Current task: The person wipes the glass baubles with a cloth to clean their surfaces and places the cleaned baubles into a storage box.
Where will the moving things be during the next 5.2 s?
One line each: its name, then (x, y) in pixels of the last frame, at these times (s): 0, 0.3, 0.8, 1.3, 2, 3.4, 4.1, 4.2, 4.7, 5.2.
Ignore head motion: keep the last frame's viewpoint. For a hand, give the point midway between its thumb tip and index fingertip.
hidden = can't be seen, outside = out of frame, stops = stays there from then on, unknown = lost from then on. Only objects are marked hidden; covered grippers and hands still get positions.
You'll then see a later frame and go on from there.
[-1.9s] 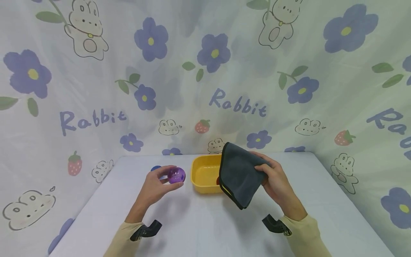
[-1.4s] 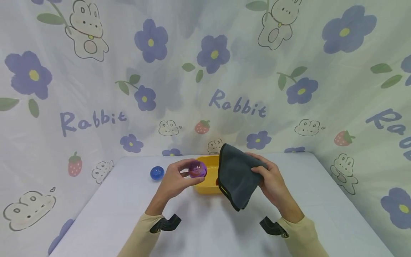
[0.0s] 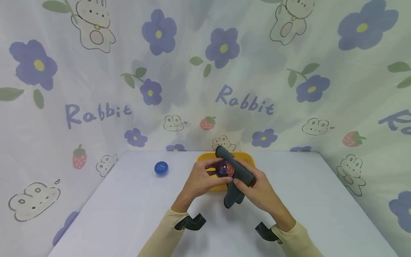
purple glass bauble: (225, 170) (224, 170) (220, 167) (221, 169) (227, 174) (228, 169) (226, 168) (226, 169) (230, 176) (231, 178)
left hand: (222, 171) (221, 171) (217, 167) (220, 170) (224, 175) (222, 167) (222, 169) (222, 169) (227, 176) (228, 177)

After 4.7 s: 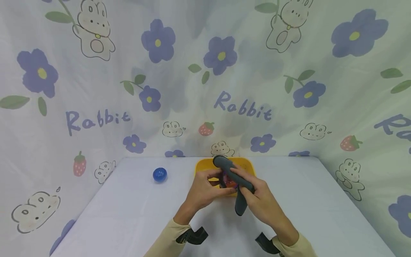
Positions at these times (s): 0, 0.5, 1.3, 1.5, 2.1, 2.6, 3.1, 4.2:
left hand: (226, 181) (227, 182) (224, 176) (222, 174) (224, 176) (227, 184) (229, 185) (221, 174)

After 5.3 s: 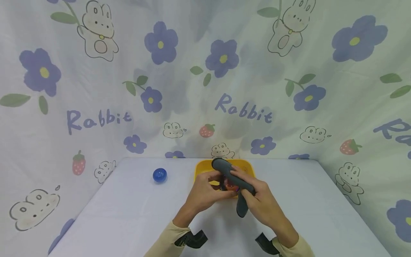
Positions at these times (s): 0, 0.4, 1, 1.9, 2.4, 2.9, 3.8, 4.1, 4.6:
purple glass bauble: (229, 184) (231, 185) (229, 178) (224, 176) (230, 183) (231, 182) (226, 174) (225, 175) (227, 180)
dark gray cloth: (240, 183) (244, 187) (238, 191) (239, 186) (243, 185) (242, 193) (238, 189) (239, 189) (240, 184)
left hand: (228, 187) (228, 185) (224, 178) (221, 176) (229, 184) (227, 182) (221, 172) (221, 174) (226, 181)

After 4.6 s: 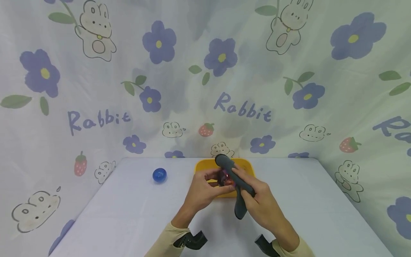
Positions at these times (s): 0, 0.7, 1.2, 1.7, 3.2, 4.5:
left hand: (225, 180) (227, 182) (224, 177) (220, 171) (228, 187) (219, 172)

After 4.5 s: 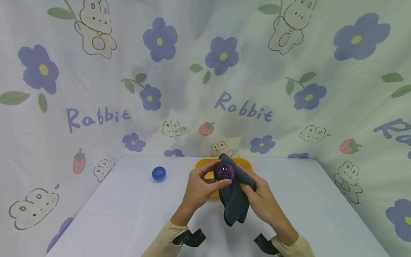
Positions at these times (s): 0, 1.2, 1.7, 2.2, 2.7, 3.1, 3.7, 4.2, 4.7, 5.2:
purple glass bauble: (224, 172) (231, 184) (231, 180) (225, 174) (222, 172) (224, 176) (228, 181) (230, 180) (223, 172) (220, 171)
dark gray cloth: (236, 188) (243, 186) (240, 192) (237, 189) (236, 187) (237, 182) (240, 185) (239, 192) (230, 194) (231, 196)
left hand: (219, 172) (229, 184) (226, 180) (221, 173) (219, 173) (222, 176) (227, 181) (225, 180) (220, 172) (216, 169)

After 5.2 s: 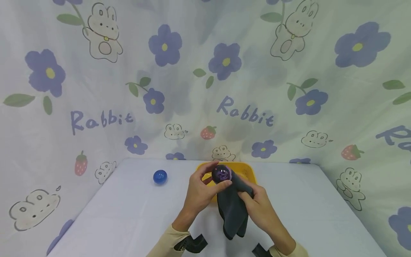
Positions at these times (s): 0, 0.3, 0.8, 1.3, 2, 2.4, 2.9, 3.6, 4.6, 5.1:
purple glass bauble: (222, 174) (221, 175) (227, 184) (230, 186) (225, 176) (226, 178) (228, 184) (232, 185) (222, 174) (226, 182)
dark gray cloth: (233, 199) (236, 195) (238, 188) (241, 195) (235, 195) (240, 192) (241, 189) (243, 195) (237, 196) (240, 189)
left hand: (218, 172) (218, 174) (225, 183) (227, 185) (221, 174) (223, 177) (227, 182) (228, 184) (218, 173) (225, 182)

